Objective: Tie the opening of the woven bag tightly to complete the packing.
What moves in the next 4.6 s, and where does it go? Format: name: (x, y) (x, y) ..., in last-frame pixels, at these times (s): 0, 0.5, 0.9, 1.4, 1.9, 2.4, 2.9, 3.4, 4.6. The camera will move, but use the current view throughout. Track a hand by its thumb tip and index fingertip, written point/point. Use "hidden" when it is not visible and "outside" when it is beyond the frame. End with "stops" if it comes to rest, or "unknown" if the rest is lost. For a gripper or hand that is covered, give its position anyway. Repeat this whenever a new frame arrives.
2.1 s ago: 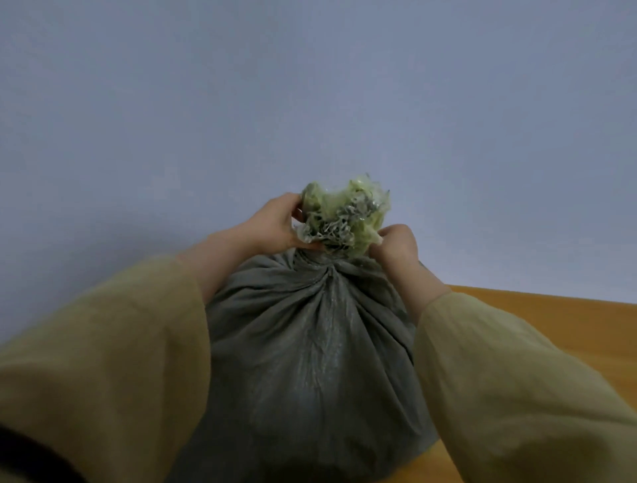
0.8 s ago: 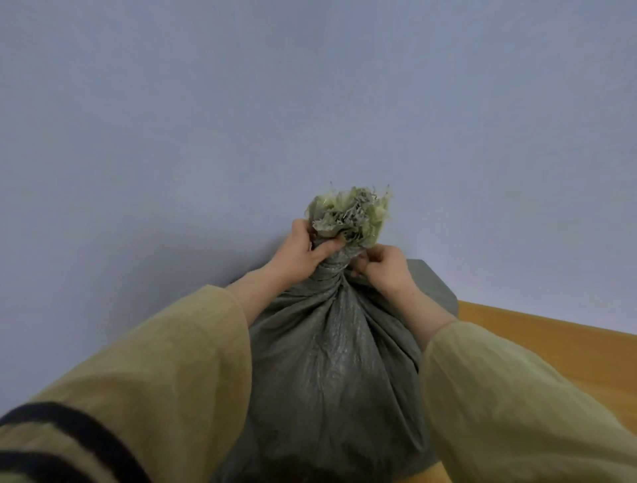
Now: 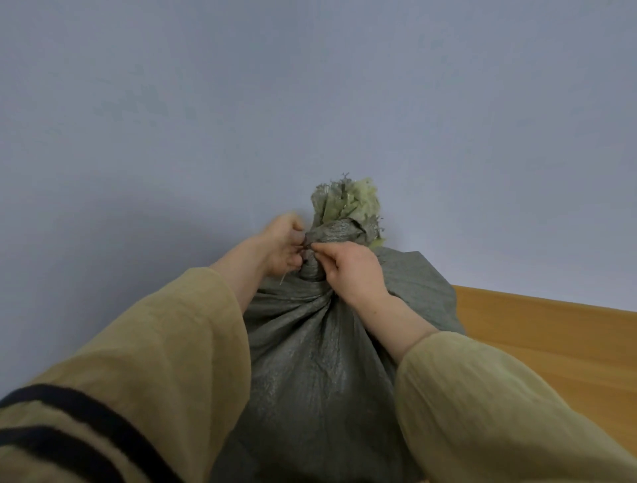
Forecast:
gray-green woven bag: (320, 361) (319, 365) (303, 370) (312, 368) (311, 364) (312, 368) (317, 367) (319, 369) (308, 373)
white zip tie: (299, 251) (304, 254) (308, 257) (312, 259) (324, 267) (328, 264) (331, 269) (334, 266) (322, 292)
left hand: (306, 233)/(302, 240) (297, 255)/(298, 262) (296, 265)/(295, 264) (322, 269)/(312, 268) (311, 275)/(315, 268) (316, 270)/(320, 267) (313, 274)/(317, 267) (323, 270)/(322, 267) (312, 291)/(307, 293)
right hand: (315, 251)/(307, 240) (313, 254)/(311, 250) (327, 251)/(326, 257) (322, 261)/(321, 263) (329, 266)/(314, 261) (337, 258)/(326, 252) (350, 272)/(346, 266) (346, 264)/(348, 266) (319, 271)/(316, 283)

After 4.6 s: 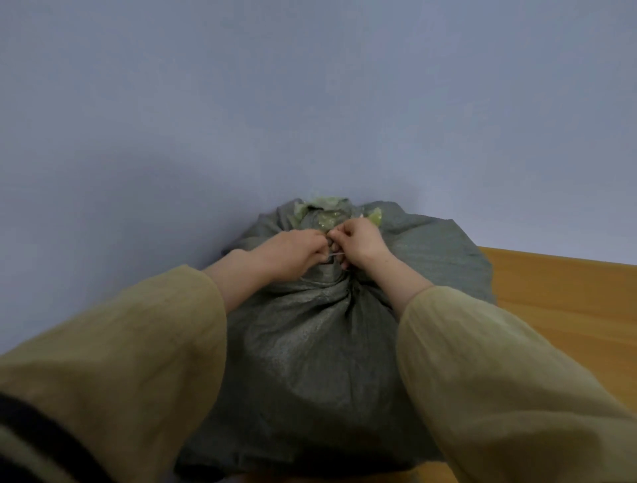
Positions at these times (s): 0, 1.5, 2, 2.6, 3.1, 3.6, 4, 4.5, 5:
gray-green woven bag: (323, 334) (338, 326) (340, 329) (341, 328) (343, 331) (340, 330) (341, 329) (346, 327) (349, 327)
white zip tie: (335, 253) (347, 174) (344, 174) (349, 170) (351, 170) (349, 171) (352, 170) hidden hidden
left hand: (326, 252)/(319, 254) (334, 173)/(334, 175) (335, 173)/(334, 174) (338, 173)/(337, 173) (337, 174)/(340, 174) (338, 175)/(338, 172) (341, 176)/(343, 176) (351, 175)/(352, 170) (351, 180)/(348, 177)
right hand: (331, 231)/(329, 244) (351, 189)/(347, 180) (346, 188)/(349, 181) (353, 183)/(349, 173) (355, 187)/(354, 174) (353, 185)/(351, 176) (356, 185)/(354, 177) (358, 183)/(354, 176) (359, 186)/(352, 184)

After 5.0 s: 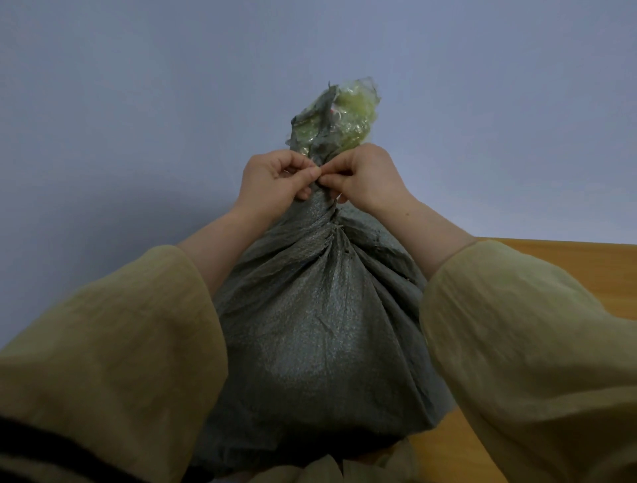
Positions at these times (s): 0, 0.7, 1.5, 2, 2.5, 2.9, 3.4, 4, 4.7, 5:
gray-green woven bag: (322, 311) (322, 309) (321, 311) (320, 311) (324, 309) (332, 311) (337, 312) (334, 312) (342, 317) (347, 319)
white zip tie: hidden (330, 166) (327, 164) (326, 165) (324, 170) (333, 178) (343, 188) (342, 199) (342, 212) (341, 218)
left hand: (315, 173)/(312, 171) (320, 174)/(323, 171) (317, 169)/(317, 167) (316, 169)/(320, 169) (320, 167)/(323, 166) (330, 181)/(332, 168) (333, 188)/(335, 184) (330, 199)/(328, 196) (339, 214)/(335, 212) (343, 214)/(342, 207)
right hand: (322, 179)/(317, 178) (330, 178)/(329, 177) (329, 174)/(326, 172) (326, 171)/(320, 171) (324, 177)/(317, 174) (338, 175)/(336, 183) (353, 176)/(355, 193) (331, 187)/(335, 201) (350, 220)/(345, 223) (349, 228)/(341, 232)

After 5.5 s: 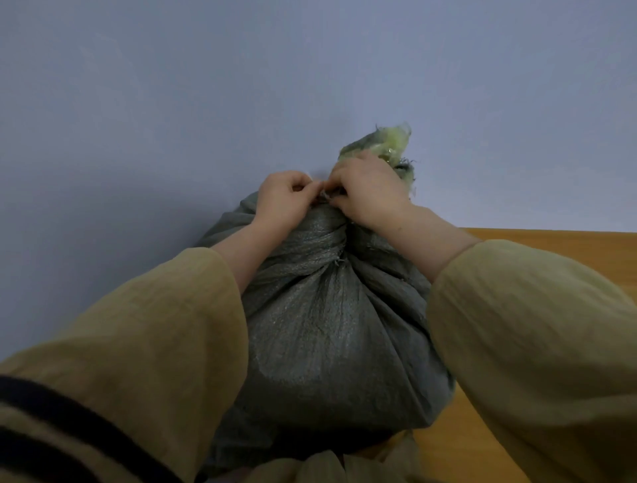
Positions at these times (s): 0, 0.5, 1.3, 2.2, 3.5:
gray-green woven bag: (334, 315) (330, 311) (322, 315) (332, 313) (319, 366)
white zip tie: (320, 189) (320, 184) hidden (328, 230) hidden
left hand: (325, 181)/(326, 195) (316, 175)/(323, 182) (320, 190)/(318, 213) (317, 237)/(315, 206) (508, 455)/(496, 373)
right hand: (330, 191)/(325, 182) (320, 188)/(323, 189) (319, 205)/(321, 204) (361, 218)/(334, 203) (608, 438)/(617, 409)

